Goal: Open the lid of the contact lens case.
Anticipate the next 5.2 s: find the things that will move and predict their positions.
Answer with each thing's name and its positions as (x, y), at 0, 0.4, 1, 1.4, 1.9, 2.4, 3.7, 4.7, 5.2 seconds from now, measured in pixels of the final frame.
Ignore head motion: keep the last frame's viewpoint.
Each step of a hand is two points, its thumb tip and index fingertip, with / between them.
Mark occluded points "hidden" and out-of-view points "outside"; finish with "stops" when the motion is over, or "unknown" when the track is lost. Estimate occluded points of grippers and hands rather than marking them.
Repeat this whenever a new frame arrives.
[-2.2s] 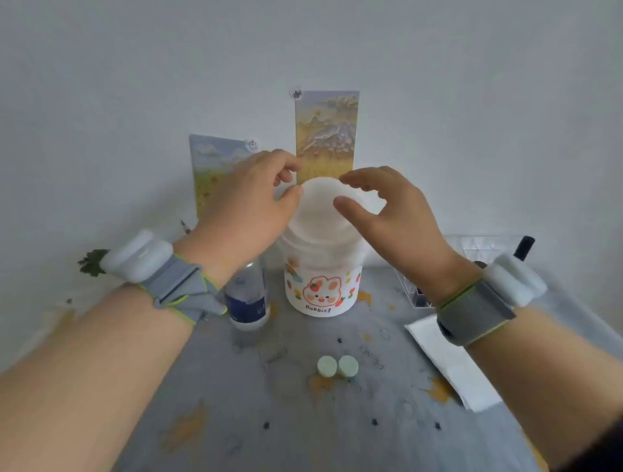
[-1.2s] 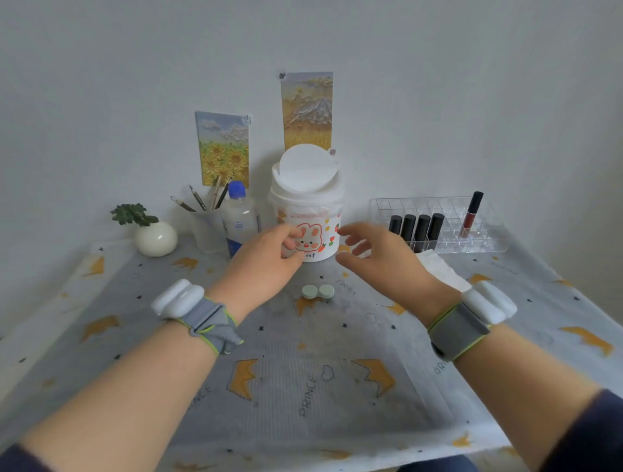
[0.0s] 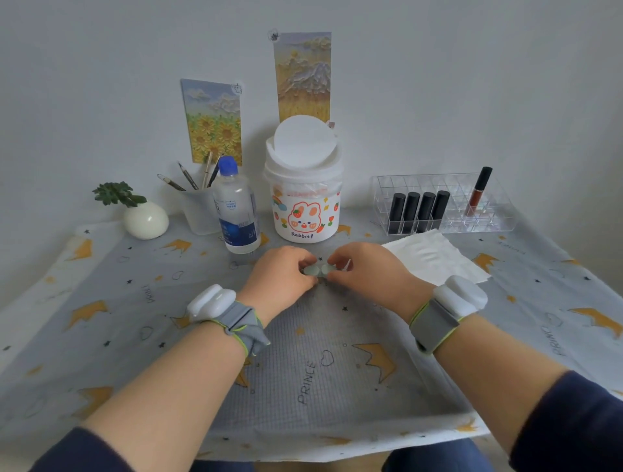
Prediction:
clear contact lens case base: (320, 272) (320, 272) (325, 259) (324, 242) (320, 229) stops
pale green lens case cap: (328, 269) (328, 268) (331, 255) (331, 237) (328, 225) (333, 227) (330, 229) stops
pale green lens case cap: (312, 270) (313, 270) (317, 256) (316, 239) (313, 227) stops
left hand: (316, 276)/(316, 254) (319, 278)/(319, 259) (326, 266)/(324, 251) (325, 250)/(325, 234) (322, 237)/(321, 224) (325, 239)/(327, 221) stops
right hand: (326, 271)/(327, 262) (323, 271)/(327, 262) (330, 259)/(329, 250) (329, 242)/(327, 232) (325, 232)/(325, 222) (327, 236)/(331, 223) stops

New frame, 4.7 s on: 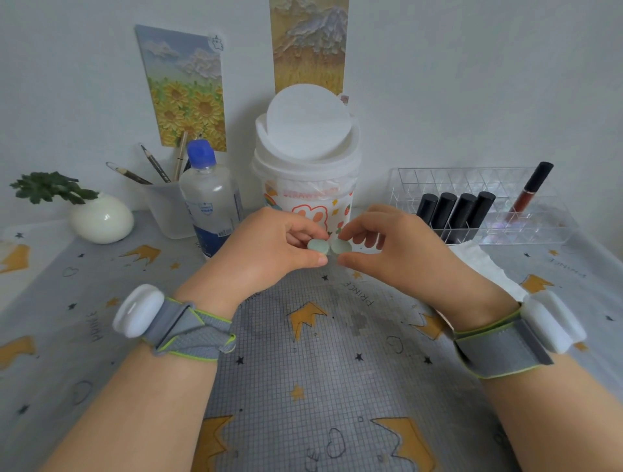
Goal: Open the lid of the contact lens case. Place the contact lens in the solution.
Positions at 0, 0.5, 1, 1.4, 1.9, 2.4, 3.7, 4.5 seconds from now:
clear contact lens case base: (329, 249) (330, 251) (330, 250) (330, 251) (329, 251) (326, 246) (322, 130) (319, 126)
pale green lens case cap: (341, 246) (342, 249) (342, 248) (342, 248) (347, 238) (356, 266) (355, 276) (357, 275)
pale green lens case cap: (318, 246) (319, 248) (320, 248) (319, 248) (317, 247) (314, 241) (310, 127) (310, 120)
left hand: (330, 259)/(335, 235) (330, 262)/(337, 237) (331, 262)/(336, 237) (330, 263)/(337, 237) (328, 262)/(335, 237) (326, 256)/(329, 232) (327, 136)/(321, 109) (317, 131)/(323, 101)
right hand: (338, 255)/(339, 238) (338, 256)/(339, 241) (340, 258)/(339, 241) (340, 257)/(339, 241) (349, 243)/(341, 228) (355, 269)/(350, 259) stops

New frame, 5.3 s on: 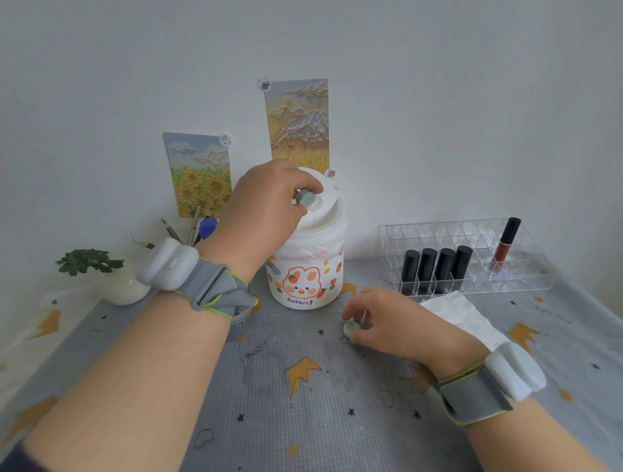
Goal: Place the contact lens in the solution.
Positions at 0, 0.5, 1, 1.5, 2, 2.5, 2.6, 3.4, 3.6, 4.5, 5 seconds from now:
clear contact lens case base: (311, 202) (313, 200) (310, 200) (311, 215) (323, 298) (324, 324) (324, 326) (324, 333) stops
pale green lens case cap: (307, 198) (309, 195) (304, 196) (301, 214) (311, 295) (314, 320) (315, 322) (315, 329) stops
left hand: (303, 206)/(321, 186) (303, 200)/(326, 184) (303, 202)/(316, 180) (311, 222)/(307, 202) (321, 305)/(323, 291) (324, 330)/(325, 316) (324, 331)/(325, 317) (325, 334)/(324, 317) (324, 333)/(325, 316) (325, 335)/(323, 316) (322, 341)/(324, 307)
right hand: (344, 326)/(339, 315) (345, 330)/(339, 316) (345, 337)/(339, 317) (366, 302)/(343, 307) (367, 299)/(346, 300) (334, 320)/(334, 311) (330, 325)/(331, 312) (327, 338)/(331, 328) stops

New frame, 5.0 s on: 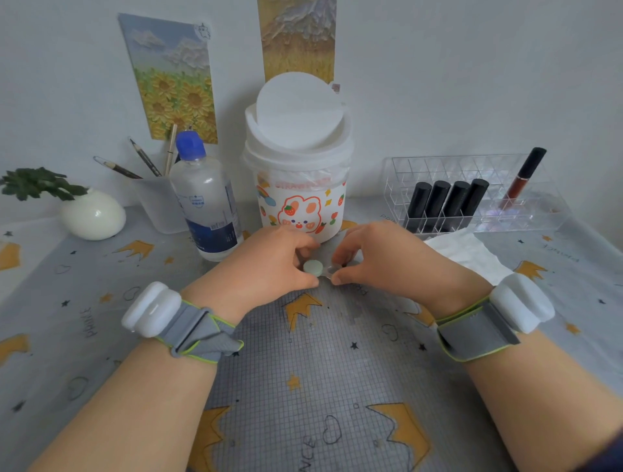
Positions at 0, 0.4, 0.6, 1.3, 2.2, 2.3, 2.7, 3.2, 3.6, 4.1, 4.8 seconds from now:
clear contact lens case base: (324, 271) (324, 271) (325, 272) (325, 271) (325, 271) (325, 271) (325, 271) (324, 271) (323, 271) (324, 272) (322, 245)
pale green lens case cap: (312, 267) (313, 267) (313, 268) (313, 268) (313, 269) (313, 269) (313, 269) (311, 264) (294, 258) (295, 264) (295, 263)
left hand: (323, 277)/(324, 243) (326, 277)/(314, 256) (309, 271)/(324, 255) (321, 271)/(315, 262) (313, 271)/(325, 257) (320, 271)/(318, 261) (314, 272)/(324, 257) (316, 266)/(318, 258) (295, 259)/(298, 254) (296, 269)/(299, 258) (299, 266)/(301, 253)
right hand: (328, 278)/(331, 266) (328, 277)/(331, 265) (328, 278)/(331, 267) (328, 277)/(331, 265) (329, 278)/(331, 266) (329, 278)/(332, 266) (330, 278)/(331, 266) (329, 278)/(331, 266) (330, 277)/(333, 266) (328, 276)/(332, 268) (337, 250)/(332, 240)

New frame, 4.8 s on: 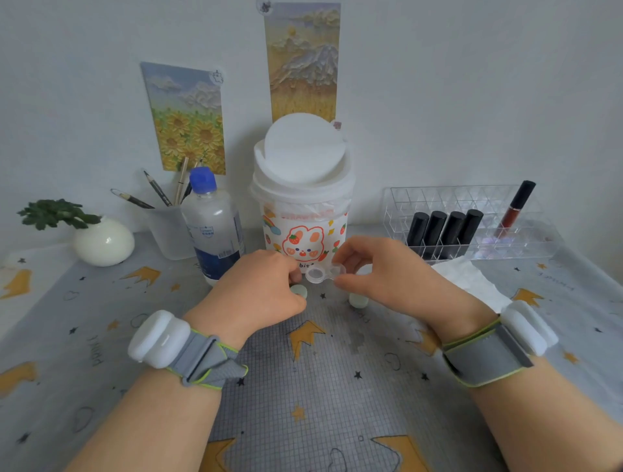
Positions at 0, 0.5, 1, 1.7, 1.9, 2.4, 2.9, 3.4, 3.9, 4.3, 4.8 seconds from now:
clear contact lens case base: (325, 273) (343, 188) (340, 151) (336, 148) (334, 147) (331, 145) (329, 145) (331, 147) (346, 200) (332, 265) (328, 294)
right hand: (340, 279)/(335, 269) (354, 195)/(351, 181) (353, 157)/(352, 138) (350, 151)/(344, 128) (349, 150)/(339, 127) (358, 145)/(335, 125) (355, 146)/(332, 126) (345, 150)/(341, 129) (357, 207)/(360, 198) (344, 268)/(342, 258) (334, 294)/(335, 282)

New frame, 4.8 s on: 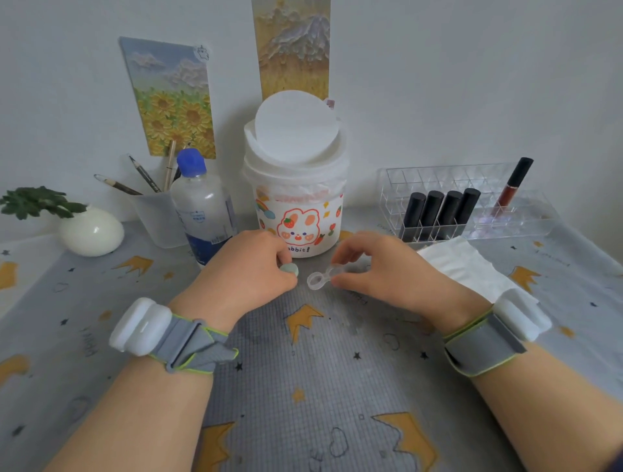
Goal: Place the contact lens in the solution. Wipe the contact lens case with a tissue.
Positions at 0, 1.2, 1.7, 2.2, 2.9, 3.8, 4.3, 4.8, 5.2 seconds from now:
clear contact lens case base: (325, 276) (328, 282) (329, 283) (333, 285) (324, 293) (358, 294) (357, 286) (361, 288) (363, 289)
white tissue: (465, 272) (465, 272) (465, 272) (463, 299) (452, 287) (396, 299) (394, 313) (403, 314) (405, 323)
left hand: (295, 270)/(294, 265) (325, 275)/(326, 255) (337, 292)/(320, 278) (337, 289)/(329, 288) (329, 303)/(322, 299) (375, 303)/(364, 290) (390, 293)/(363, 297) (389, 297)/(373, 291) (382, 306)/(362, 300)
right hand: (331, 276)/(332, 264) (408, 232)/(400, 221) (460, 255)/(460, 243) (428, 289)/(438, 274) (457, 277)/(451, 284) (392, 249)/(383, 260) (371, 271)/(372, 271) (382, 291)/(372, 286) (387, 289)/(383, 295)

